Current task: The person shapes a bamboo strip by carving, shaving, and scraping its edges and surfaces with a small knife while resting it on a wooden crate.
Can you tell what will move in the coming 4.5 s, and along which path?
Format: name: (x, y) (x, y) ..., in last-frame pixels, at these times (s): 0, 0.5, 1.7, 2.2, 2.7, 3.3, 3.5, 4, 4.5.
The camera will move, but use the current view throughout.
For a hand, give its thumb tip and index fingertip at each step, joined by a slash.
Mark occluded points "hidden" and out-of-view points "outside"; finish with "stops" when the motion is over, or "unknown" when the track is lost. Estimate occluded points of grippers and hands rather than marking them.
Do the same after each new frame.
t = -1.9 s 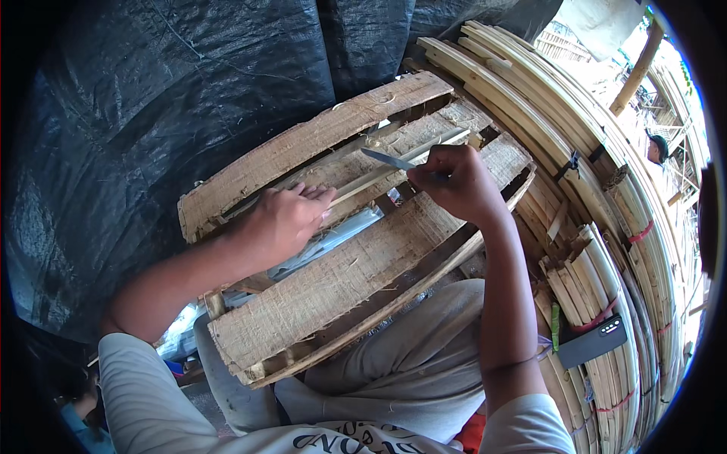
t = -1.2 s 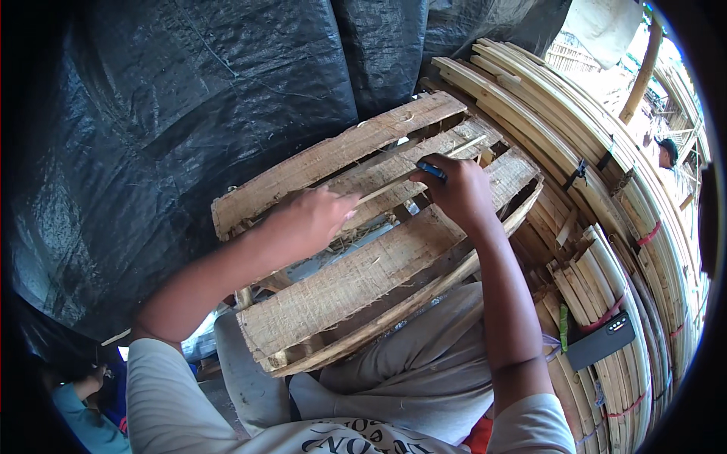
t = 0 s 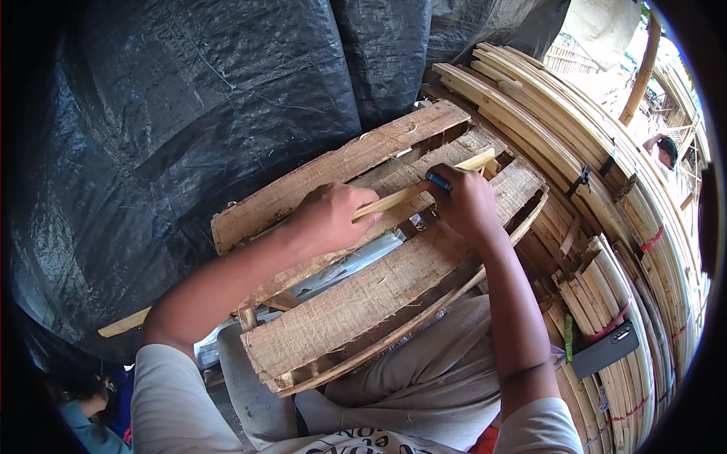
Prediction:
long bamboo strip: (361, 212) (364, 209) (345, 215) (345, 229) (345, 225) (345, 228) (342, 239) (344, 236) (354, 228)
small knife with blue handle: (433, 177) (421, 169) (444, 157) (438, 156) (429, 159) (404, 194) (401, 202) (394, 198) (393, 194)
left hand: (379, 216)/(372, 210) (362, 221)/(370, 203) (338, 232)/(349, 198) (339, 238)/(352, 206) (336, 241)/(348, 204) (337, 240)/(346, 218) (325, 264)/(334, 247) (336, 254)/(344, 229) (343, 249)/(347, 213)
right hand: (426, 181)/(431, 179) (417, 180)/(429, 173) (447, 168)/(447, 166) (441, 165)/(439, 162) (431, 168)/(430, 162) (392, 206)/(428, 201) (387, 208)/(424, 207) (376, 210)/(416, 191) (387, 208)/(402, 190)

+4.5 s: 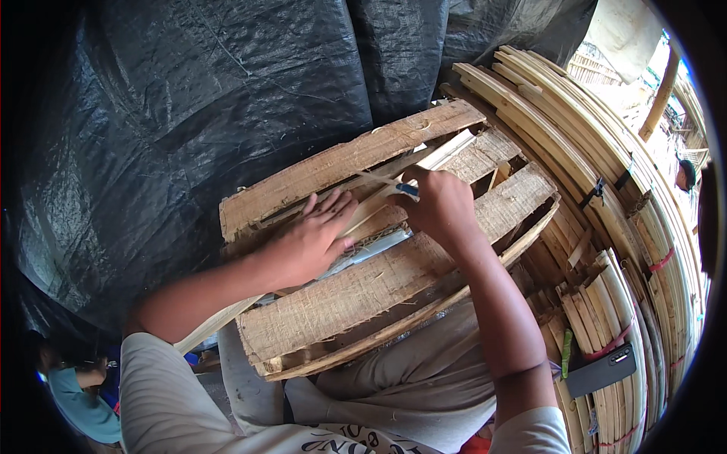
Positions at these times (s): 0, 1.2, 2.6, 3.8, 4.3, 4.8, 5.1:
long bamboo strip: (357, 217) (350, 216) (366, 218) (367, 221) (367, 216) (368, 214) (369, 205)
small knife with blue handle: (399, 186) (401, 182) (446, 170) (491, 155) (517, 164) (407, 196) (416, 186)
right hand: (391, 199)/(408, 183) (410, 186)/(402, 184) (450, 174)/(458, 177) (497, 153)/(507, 157) (513, 162)/(520, 167) (414, 202)/(426, 205) (422, 193)/(434, 194)

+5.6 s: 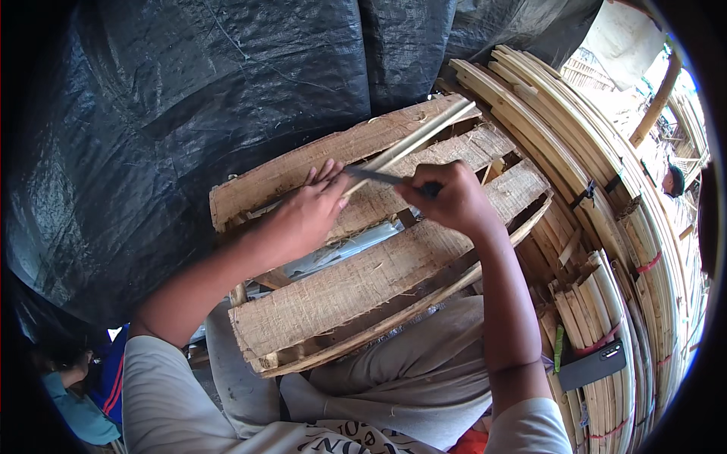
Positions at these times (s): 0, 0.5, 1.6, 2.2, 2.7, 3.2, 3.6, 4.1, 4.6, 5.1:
long bamboo strip: (357, 182) (362, 187) (364, 211) (367, 216) (369, 213) (368, 211) (371, 209) (372, 206) (359, 213) (360, 221)
small knife with blue handle: (402, 182) (411, 170) (416, 183) (435, 179) (453, 172) (458, 171) (489, 162) (490, 153) (460, 165) (436, 167)
left hand: (341, 199)/(343, 168) (332, 215)/(351, 179) (355, 219)/(359, 202) (352, 225)/(362, 196) (352, 226)/(364, 193) (349, 227)/(363, 193) (348, 227)/(361, 193) (347, 229)/(359, 192) (346, 230)/(353, 205) (344, 232)/(354, 211)
right hand: (404, 190)/(416, 191) (417, 181)/(431, 182) (417, 191)/(425, 195) (439, 187)/(445, 189) (455, 173)/(464, 178) (468, 173)/(476, 175) (487, 166)/(494, 170) (488, 154)/(498, 159) (449, 159)/(460, 164) (430, 176)/(448, 172)

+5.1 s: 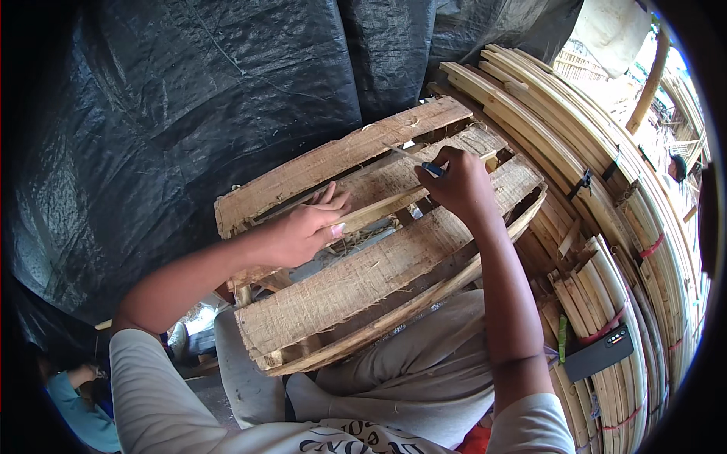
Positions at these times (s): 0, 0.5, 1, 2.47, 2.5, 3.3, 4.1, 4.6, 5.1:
long bamboo strip: (354, 219) (353, 213) (355, 206) (360, 196) (360, 196) (375, 192) (379, 189) stops
small knife with blue handle: (424, 165) (425, 159) (428, 166) (449, 151) (448, 151) (439, 155) (438, 162) (416, 174) (432, 171)
left hand: (339, 229)/(349, 210) (342, 226)/(352, 197) (343, 214)/(354, 196) (361, 204)/(358, 196) (362, 205)/(358, 198) (381, 192)/(381, 171) (381, 194)/(384, 190) (379, 194)/(387, 174) (379, 190)/(387, 178)
right hand: (418, 172)/(436, 168) (423, 164)/(433, 162) (415, 176)/(433, 163) (443, 159)/(445, 152) (443, 158)/(445, 151) (435, 164)/(438, 159) (435, 162)/(445, 158) (421, 177)/(440, 185) (436, 171)/(451, 183)

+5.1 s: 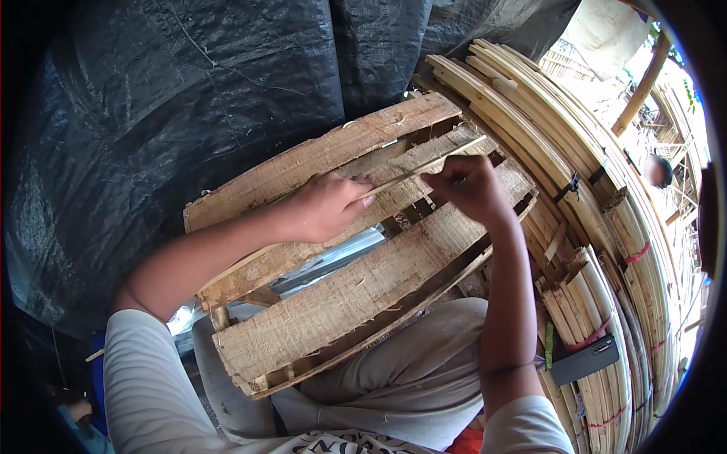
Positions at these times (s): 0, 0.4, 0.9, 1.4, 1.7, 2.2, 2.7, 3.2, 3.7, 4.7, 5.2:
small knife with blue handle: (425, 177) (450, 165) (454, 166) (481, 154) (478, 154) (469, 153) (476, 153) (463, 159) (486, 145) (483, 144) (438, 158)
left hand: (367, 199)/(376, 184) (368, 203)/(371, 187) (373, 203)/(374, 191) (369, 205)/(373, 187) (371, 206)/(376, 187) (374, 204)/(382, 184) (371, 206)/(374, 186) (373, 208)/(375, 189) (373, 205)/(376, 184) (365, 203)/(374, 177) (360, 199)/(341, 210)
right hand: (429, 177)/(444, 190) (451, 169)/(467, 181) (457, 171)/(476, 180) (478, 156)/(487, 163) (481, 155)/(494, 166) (472, 160)/(486, 169) (478, 158)/(493, 168) (468, 163)/(482, 170) (486, 150)/(498, 158) (483, 150)/(490, 154) (437, 162)/(447, 166)

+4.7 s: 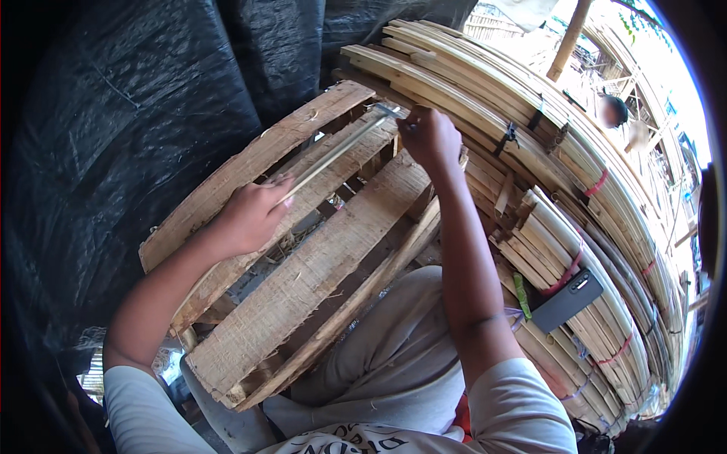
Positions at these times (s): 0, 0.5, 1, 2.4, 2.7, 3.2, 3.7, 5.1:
long bamboo strip: (295, 184) (288, 188) (296, 188) (296, 199) stops
small knife with blue handle: (399, 117) (351, 140) (358, 140) (342, 169) (367, 140) (395, 131) (413, 127) (325, 183)
left hand: (289, 200)/(295, 173) (284, 197)/(271, 212) (291, 195)/(284, 203) (293, 206)/(290, 211) (297, 206)/(290, 214) (298, 207)/(284, 216) (298, 211)/(289, 216) (294, 210)/(300, 208)
right hand: (399, 122)/(409, 124) (350, 144)/(363, 145) (361, 144)/(375, 151) (347, 170)/(365, 173) (369, 149)/(384, 154) (402, 139)/(405, 139) (411, 132)/(418, 132) (331, 187)/(344, 186)

